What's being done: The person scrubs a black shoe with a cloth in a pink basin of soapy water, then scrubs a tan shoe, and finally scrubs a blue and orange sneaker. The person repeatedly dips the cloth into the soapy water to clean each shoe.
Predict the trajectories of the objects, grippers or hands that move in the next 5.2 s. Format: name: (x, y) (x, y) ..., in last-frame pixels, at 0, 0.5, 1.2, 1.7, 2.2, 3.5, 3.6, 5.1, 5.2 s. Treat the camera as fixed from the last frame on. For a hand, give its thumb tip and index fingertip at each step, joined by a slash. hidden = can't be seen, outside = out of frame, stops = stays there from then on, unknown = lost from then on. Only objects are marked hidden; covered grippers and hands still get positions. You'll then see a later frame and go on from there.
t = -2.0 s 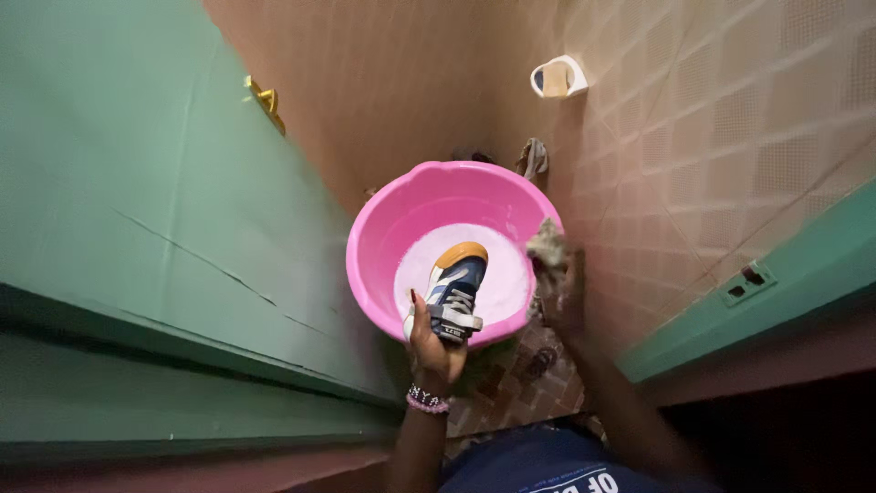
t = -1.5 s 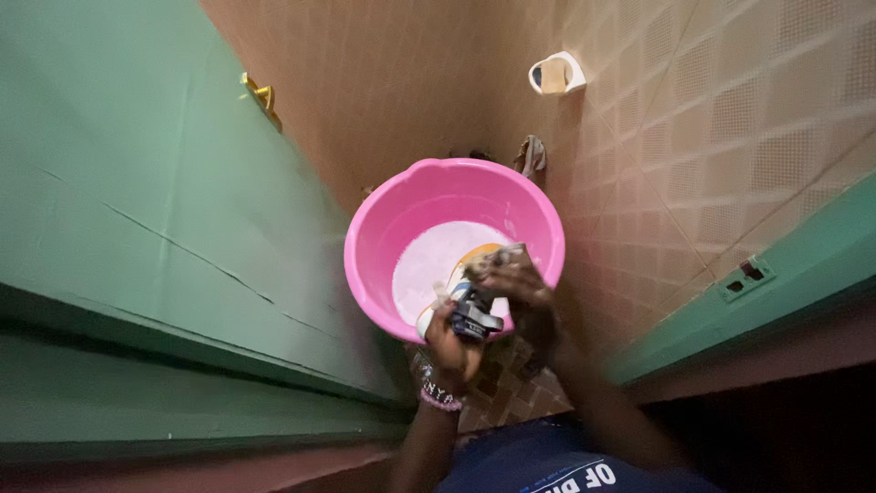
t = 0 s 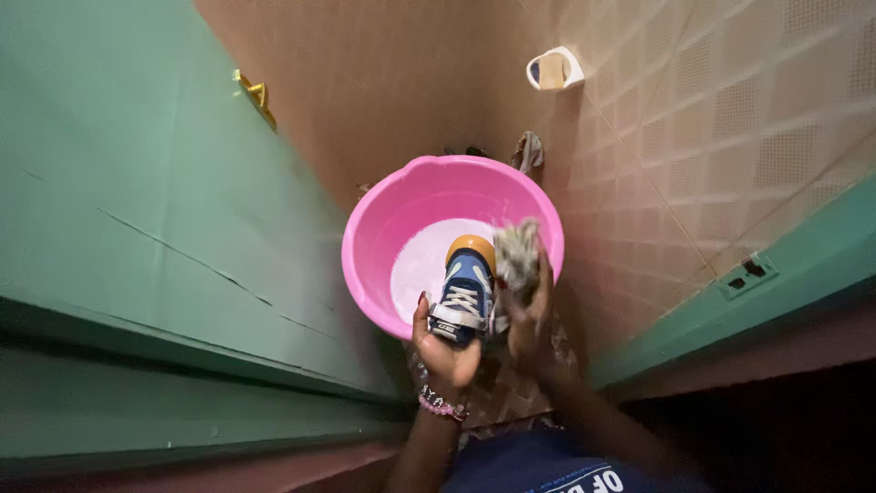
blue and orange sneaker: (464, 289) (468, 276) (448, 286) (447, 274) (446, 268) (457, 273) (457, 283) (502, 308) (514, 318)
grey-green washcloth: (516, 256) (463, 302) (475, 330) (504, 293) (493, 335) (496, 298) (480, 312) (577, 245) (580, 251)
left hand: (420, 298)/(449, 278) (446, 296)/(467, 278) (411, 306)/(465, 302) (454, 304)/(455, 296) (427, 293)/(452, 280) (489, 320)/(491, 299) (497, 323)/(497, 303) (528, 340)/(532, 331) (535, 344)/(536, 339)
right hand: (499, 293)/(519, 261) (489, 323)/(486, 296) (485, 329)/(494, 313) (529, 301)/(522, 260) (500, 329)/(493, 308) (483, 303)/(476, 292) (479, 300)/(479, 289) (573, 245)/(553, 224) (566, 250)/(549, 228)

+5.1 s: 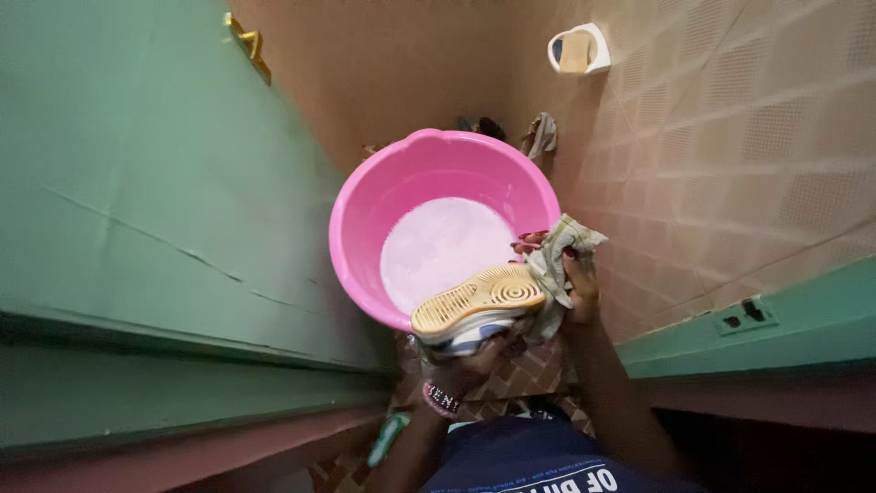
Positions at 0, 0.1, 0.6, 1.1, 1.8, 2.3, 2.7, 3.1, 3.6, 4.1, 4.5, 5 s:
blue and orange sneaker: (476, 307) (487, 317) (457, 319) (440, 282) (422, 291) (429, 279) (435, 296) (431, 291) (428, 309) (440, 274) (434, 294) (439, 310)
grey-green washcloth: (558, 263) (560, 268) (473, 306) (482, 260) (473, 299) (448, 293) (442, 283) (443, 285) (441, 305) (506, 260) (473, 308) (447, 296)
left hand: (498, 343)/(503, 335) (505, 347)/(506, 342) (446, 304)/(459, 300) (422, 275)/(438, 268) (420, 275)/(419, 279) (425, 263)/(423, 273) (433, 272)/(437, 280) (431, 275)/(434, 281) (423, 290)/(426, 295) (429, 259)/(440, 259) (421, 278)/(432, 280) (434, 285)/(445, 293)
right hand: (553, 263)/(537, 235) (546, 267)/(532, 239) (468, 300)/(471, 274) (469, 243)/(481, 234) (456, 295)/(464, 292) (446, 286)/(452, 280) (446, 277)/(451, 270) (444, 281)/(451, 273) (449, 274)/(459, 270) (477, 268)/(487, 263) (460, 287)/(470, 283) (450, 281)/(464, 275)

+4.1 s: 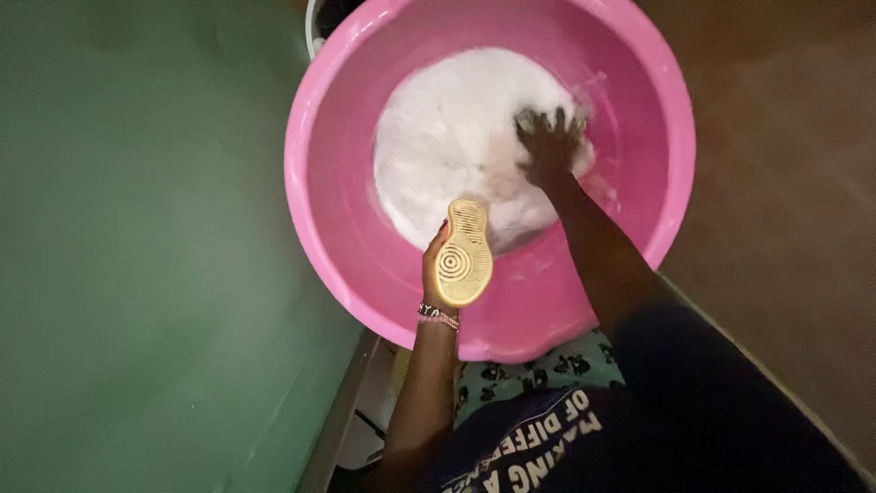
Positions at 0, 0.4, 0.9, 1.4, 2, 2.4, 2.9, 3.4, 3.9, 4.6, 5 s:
blue and orange sneaker: (464, 253) (453, 258) (462, 274) (471, 269) (446, 249) (454, 259) (475, 259) (465, 251) (466, 253) (429, 215) (417, 211)
grey-green washcloth: (542, 133) (499, 234) (467, 237) (487, 210) (527, 101) (523, 210) (481, 214) (473, 206) (467, 188) (479, 232) (458, 236)
left hand: (444, 228)/(459, 219) (432, 239)/(445, 224) (451, 241)/(465, 235) (463, 242)/(476, 238) (438, 232)/(454, 219) (451, 239)/(445, 236) (474, 237)/(473, 235) (434, 213)/(459, 241) (450, 220)/(462, 242) (470, 235)/(467, 254) (431, 215)/(439, 219)
right hand: (499, 150)/(513, 131) (481, 206)/(492, 187) (470, 215)/(487, 197) (477, 200)/(490, 187) (505, 130)/(508, 101) (505, 240)/(505, 220) (460, 227)/(464, 202) (455, 209)/(460, 180) (454, 207)/(462, 176) (458, 214)/(458, 195) (457, 242)/(462, 216)

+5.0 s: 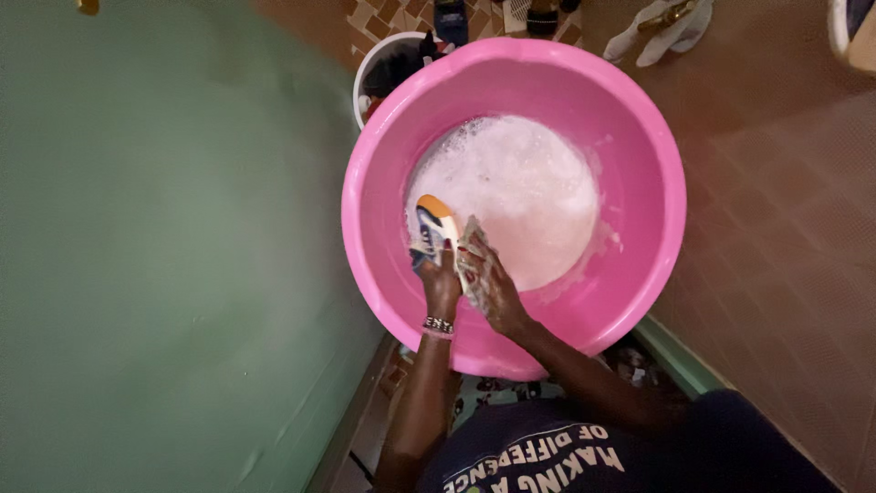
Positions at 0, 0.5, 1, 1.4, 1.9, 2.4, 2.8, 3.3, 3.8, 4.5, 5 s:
blue and orange sneaker: (437, 237) (446, 240) (469, 262) (486, 270) (442, 271) (432, 273) (472, 282) (453, 272) (447, 279) (495, 320) (476, 314)
grey-green washcloth: (472, 262) (476, 249) (473, 209) (515, 232) (558, 191) (480, 297) (472, 208) (549, 205) (493, 286) (508, 233) (526, 248)
left hand: (449, 242)/(453, 247) (458, 240)/(464, 242) (486, 264)/(477, 252) (496, 280)/(490, 270) (440, 267)/(442, 262) (440, 265)/(435, 265) (477, 274)/(479, 278) (422, 271)/(440, 256) (420, 280)/(432, 263) (465, 318)/(489, 302) (438, 310)/(466, 291)
right hand: (471, 267)/(477, 245) (476, 261)/(484, 245) (468, 225)/(467, 210) (484, 207)/(481, 187) (514, 247)/(518, 217) (472, 313)/(471, 282) (473, 218)/(479, 194) (511, 259)/(511, 237) (495, 307)/(498, 275) (493, 240)/(512, 214) (526, 241)/(528, 223)

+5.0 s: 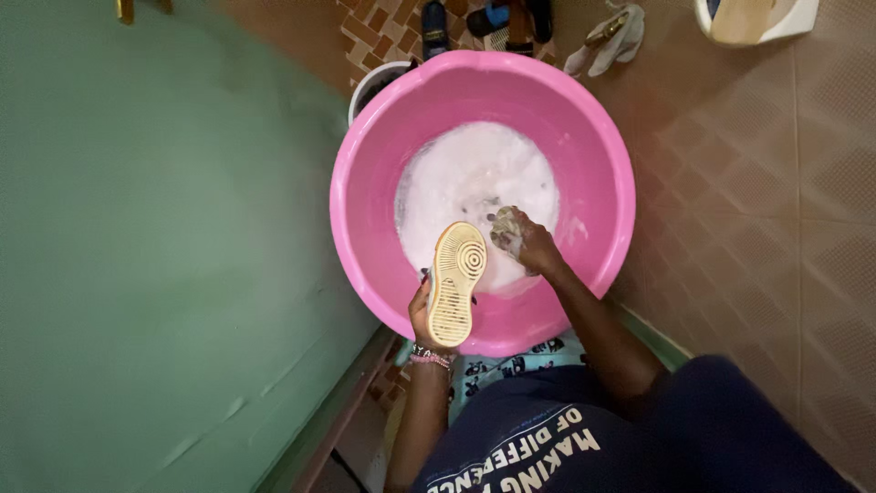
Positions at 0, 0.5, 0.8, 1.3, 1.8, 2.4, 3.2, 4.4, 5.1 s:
blue and orange sneaker: (456, 282) (449, 258) (475, 258) (482, 264) (471, 271) (468, 263) (447, 257) (454, 262) (451, 256)
grey-green washcloth: (506, 230) (501, 238) (490, 210) (487, 213) (484, 216) (492, 226) (501, 219) (516, 237) (508, 254)
left hand: (422, 279)/(446, 262) (465, 275)/(466, 275) (470, 292)/(484, 266) (455, 281)/(461, 264) (449, 276)/(459, 266) (445, 274)/(453, 263) (443, 286)/(446, 258) (451, 289)/(451, 266) (448, 276)/(447, 260)
right hand: (506, 223)/(508, 208) (508, 251)/(511, 221) (487, 236)/(494, 213) (515, 215)/(501, 227) (469, 246)/(481, 231) (509, 216)/(486, 224) (518, 222)/(509, 207) (560, 192)/(552, 214) (500, 245)/(490, 222)

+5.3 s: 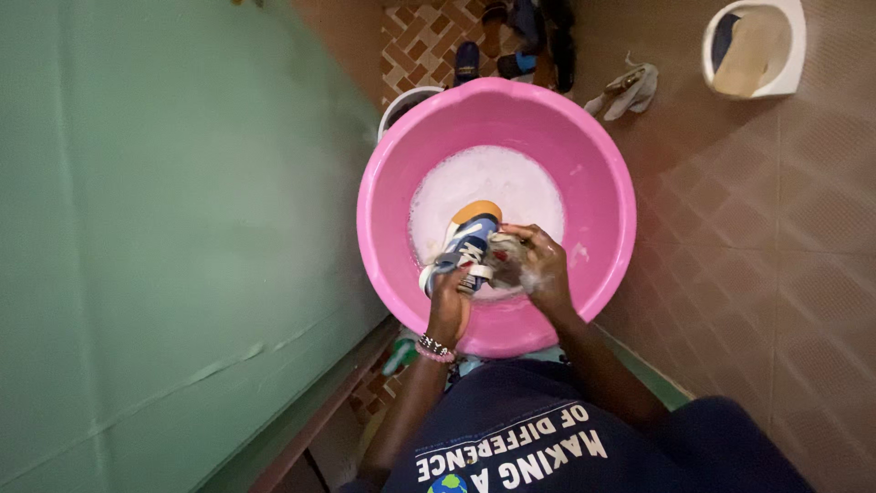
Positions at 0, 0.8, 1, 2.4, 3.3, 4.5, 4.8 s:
blue and orange sneaker: (465, 248) (464, 244) (460, 245) (461, 245) (465, 248) (457, 237) (435, 241)
grey-green washcloth: (508, 262) (492, 294) (504, 222) (495, 263) (496, 276) (475, 299) (503, 255)
left hand: (464, 267)/(471, 256) (444, 268)/(470, 252) (437, 268)/(461, 247) (446, 270)/(465, 253) (439, 270)/(462, 253) (438, 261)/(460, 247) (415, 260)/(439, 240)
right hand: (507, 253)/(505, 234) (462, 276)/(465, 276) (467, 273)/(468, 270) (488, 249)/(470, 256) (482, 273)/(471, 273) (456, 283)/(451, 282) (503, 240)/(494, 239)

